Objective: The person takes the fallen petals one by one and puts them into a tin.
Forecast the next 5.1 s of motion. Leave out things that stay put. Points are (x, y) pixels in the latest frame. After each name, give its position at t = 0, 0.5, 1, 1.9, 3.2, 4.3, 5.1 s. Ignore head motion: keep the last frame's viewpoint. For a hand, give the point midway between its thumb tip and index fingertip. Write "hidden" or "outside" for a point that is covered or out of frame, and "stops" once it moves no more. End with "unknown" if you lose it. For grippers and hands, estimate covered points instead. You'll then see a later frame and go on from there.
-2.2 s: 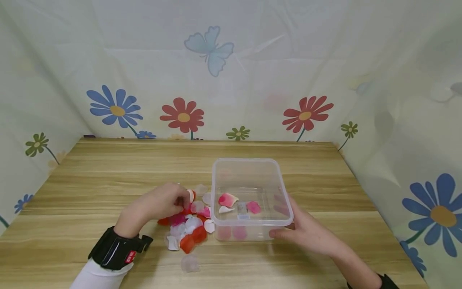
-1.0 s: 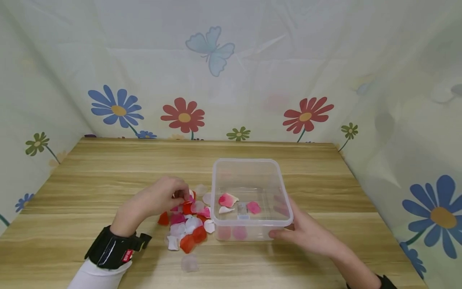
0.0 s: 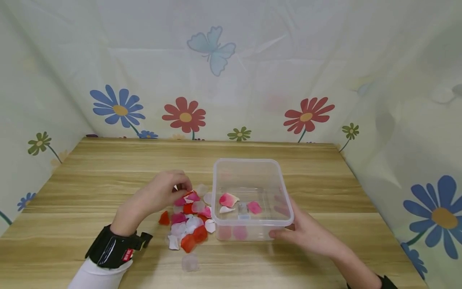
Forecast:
red petal: (188, 193) (189, 188) (186, 185) hidden (226, 193) (229, 231) (229, 231)
left hand: (195, 193) (195, 187) (195, 184) (198, 188) (232, 192) (220, 179) (202, 188)

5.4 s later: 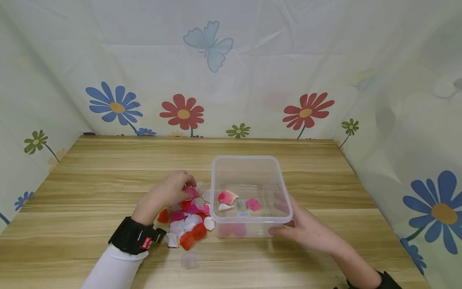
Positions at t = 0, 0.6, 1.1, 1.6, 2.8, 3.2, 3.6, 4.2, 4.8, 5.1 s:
magenta petal: (191, 193) (194, 189) (199, 172) (212, 172) (227, 188) (228, 189) hidden hidden hidden hidden
left hand: (200, 191) (202, 190) (207, 173) (217, 172) (232, 184) (232, 183) (232, 179) (216, 168) (203, 185) (199, 191)

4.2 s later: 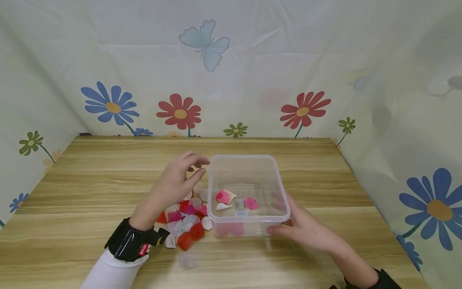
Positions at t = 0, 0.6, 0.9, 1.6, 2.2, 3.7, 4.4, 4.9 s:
cream petal: (188, 196) (188, 196) (187, 193) (187, 192) (185, 181) (230, 190) (222, 210) (222, 210)
left hand: (213, 167) (201, 185) (197, 190) (195, 191) (195, 182) (235, 188) (219, 174) (201, 177)

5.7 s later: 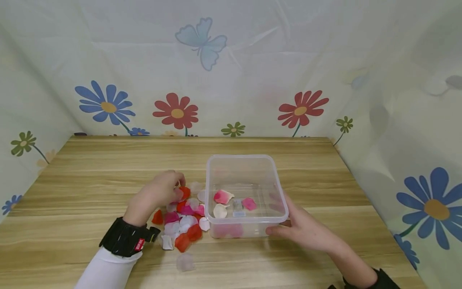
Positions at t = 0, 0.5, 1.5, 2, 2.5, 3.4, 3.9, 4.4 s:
sheer pale pink petal: (178, 195) (179, 196) (183, 188) (194, 170) (209, 172) hidden hidden hidden
left hand: (190, 192) (189, 193) (192, 184) (200, 172) (214, 173) (218, 173) (205, 169) (195, 179)

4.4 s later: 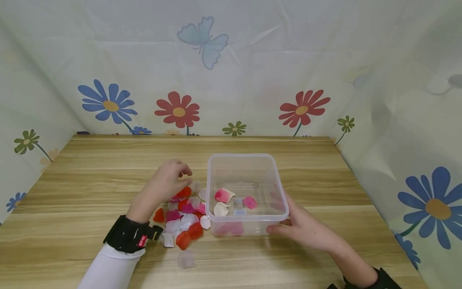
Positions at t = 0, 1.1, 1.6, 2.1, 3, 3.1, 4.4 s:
red-orange petal: (184, 192) (185, 189) (187, 183) (197, 167) (218, 174) (220, 175) (226, 208)
left hand: (197, 179) (194, 188) (196, 181) (203, 166) (223, 173) (226, 175) (213, 172)

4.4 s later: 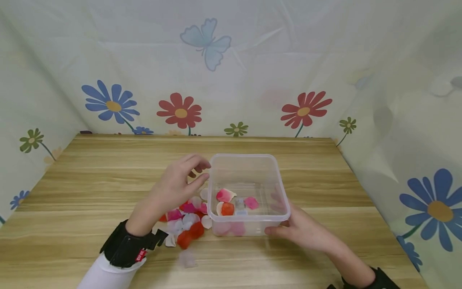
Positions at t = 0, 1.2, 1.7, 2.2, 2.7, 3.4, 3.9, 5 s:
sheer whitish petal: (196, 201) hidden hidden (194, 205) (197, 199) (200, 178) (210, 179) hidden
left hand: (215, 173) (207, 217) (206, 217) (205, 212) (205, 203) (204, 176) (215, 178) (223, 183)

